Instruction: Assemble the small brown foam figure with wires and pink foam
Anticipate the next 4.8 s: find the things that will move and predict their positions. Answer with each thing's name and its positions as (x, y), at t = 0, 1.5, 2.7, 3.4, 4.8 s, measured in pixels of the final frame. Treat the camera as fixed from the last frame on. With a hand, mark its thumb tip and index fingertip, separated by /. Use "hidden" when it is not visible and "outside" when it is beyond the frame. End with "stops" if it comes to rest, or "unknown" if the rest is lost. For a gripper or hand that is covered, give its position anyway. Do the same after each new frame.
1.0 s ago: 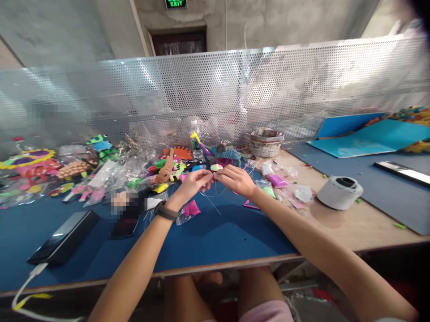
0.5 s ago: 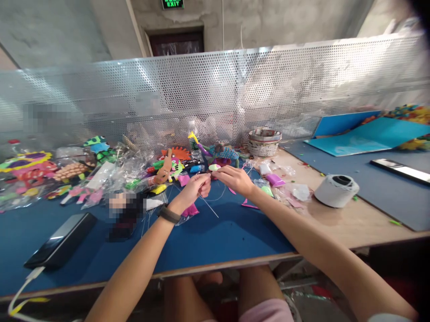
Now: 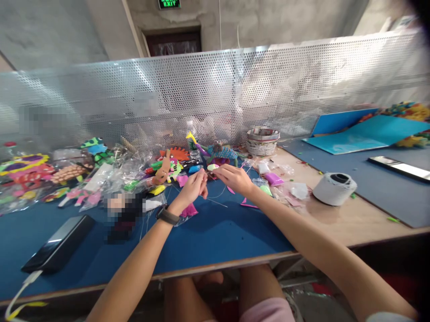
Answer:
left hand: (205, 170)/(207, 182) (210, 176)/(209, 175) (204, 169)/(213, 173) (208, 171)/(215, 178) (201, 165)/(204, 172)
right hand: (218, 175)/(213, 174) (216, 169)/(213, 170) (217, 167)/(213, 168) (219, 170)/(212, 165) (213, 165)/(210, 168)

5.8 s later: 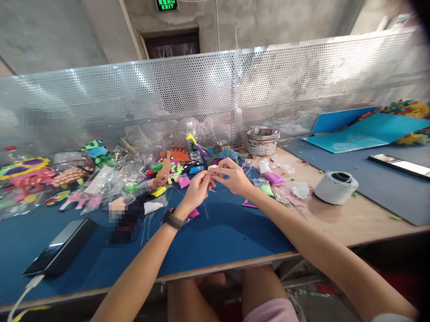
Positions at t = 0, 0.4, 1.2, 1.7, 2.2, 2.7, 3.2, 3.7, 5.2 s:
left hand: (213, 174)/(216, 176) (211, 176)/(213, 174) (209, 177)/(211, 174) (209, 177)/(209, 178) (207, 179)/(209, 182) (207, 179)/(209, 182) (208, 180)/(207, 186) (213, 182)/(215, 184) (205, 179)/(208, 180)
right hand: (214, 176)/(209, 170) (214, 177)/(209, 171) (213, 177)/(209, 173) (213, 175)/(210, 172) (212, 179)/(209, 172) (211, 177)/(209, 175) (209, 174)/(208, 179) (213, 170)/(213, 178) (210, 177)/(207, 182)

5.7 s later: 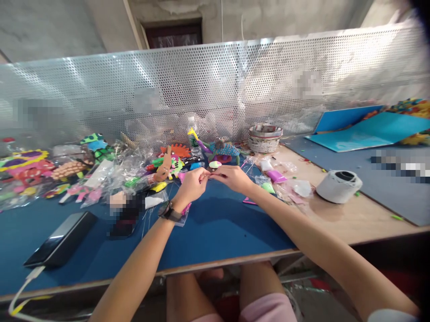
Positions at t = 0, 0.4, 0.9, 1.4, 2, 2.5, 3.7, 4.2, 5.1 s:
right hand: (213, 177)/(212, 178) (213, 168)/(215, 178) (215, 173)/(208, 170) (213, 173)/(213, 181) (212, 179)/(208, 173) (215, 167)/(219, 180) (212, 173)/(209, 181) (212, 180)/(210, 178) (216, 173)/(209, 169)

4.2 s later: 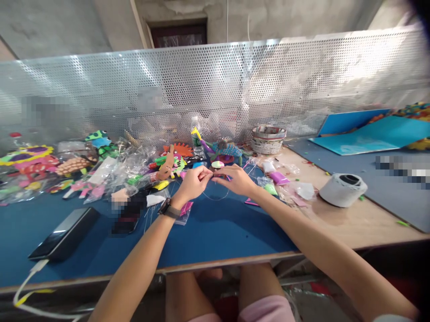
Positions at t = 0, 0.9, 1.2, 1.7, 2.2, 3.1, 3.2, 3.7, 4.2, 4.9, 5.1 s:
right hand: (215, 180)/(213, 177) (218, 173)/(212, 169) (217, 173)/(212, 173) (217, 174)/(211, 178) (217, 169)/(218, 179) (218, 176)/(213, 177) (217, 176)/(216, 182) (220, 173)/(212, 172) (218, 169)/(217, 178) (217, 174)/(212, 168) (217, 174)/(212, 176)

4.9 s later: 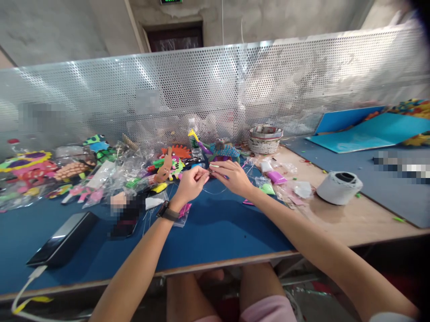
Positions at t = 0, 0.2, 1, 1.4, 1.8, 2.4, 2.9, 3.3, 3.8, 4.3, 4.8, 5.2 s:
right hand: (215, 175)/(209, 170) (214, 175)/(209, 177) (214, 176)/(213, 179) (218, 167)/(217, 176) (218, 177)/(211, 174) (216, 175)/(209, 173) (213, 178)/(210, 183) (215, 173)/(212, 178) (218, 172)/(214, 173) (218, 176)/(209, 170) (214, 177)/(212, 183) (215, 180)/(209, 171)

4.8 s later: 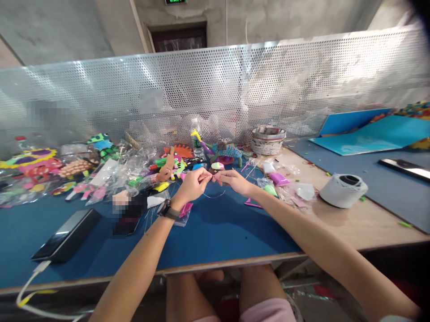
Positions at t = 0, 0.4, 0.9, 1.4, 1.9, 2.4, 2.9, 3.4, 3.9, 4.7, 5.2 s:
right hand: (216, 177)/(214, 183) (217, 180)/(211, 171) (216, 181)/(209, 173) (216, 186)/(212, 181) (213, 173)/(216, 181) (217, 177)/(210, 173) (215, 178)/(213, 183) (216, 178)/(212, 179) (215, 178)/(214, 182) (217, 175)/(211, 171) (216, 177)/(212, 176)

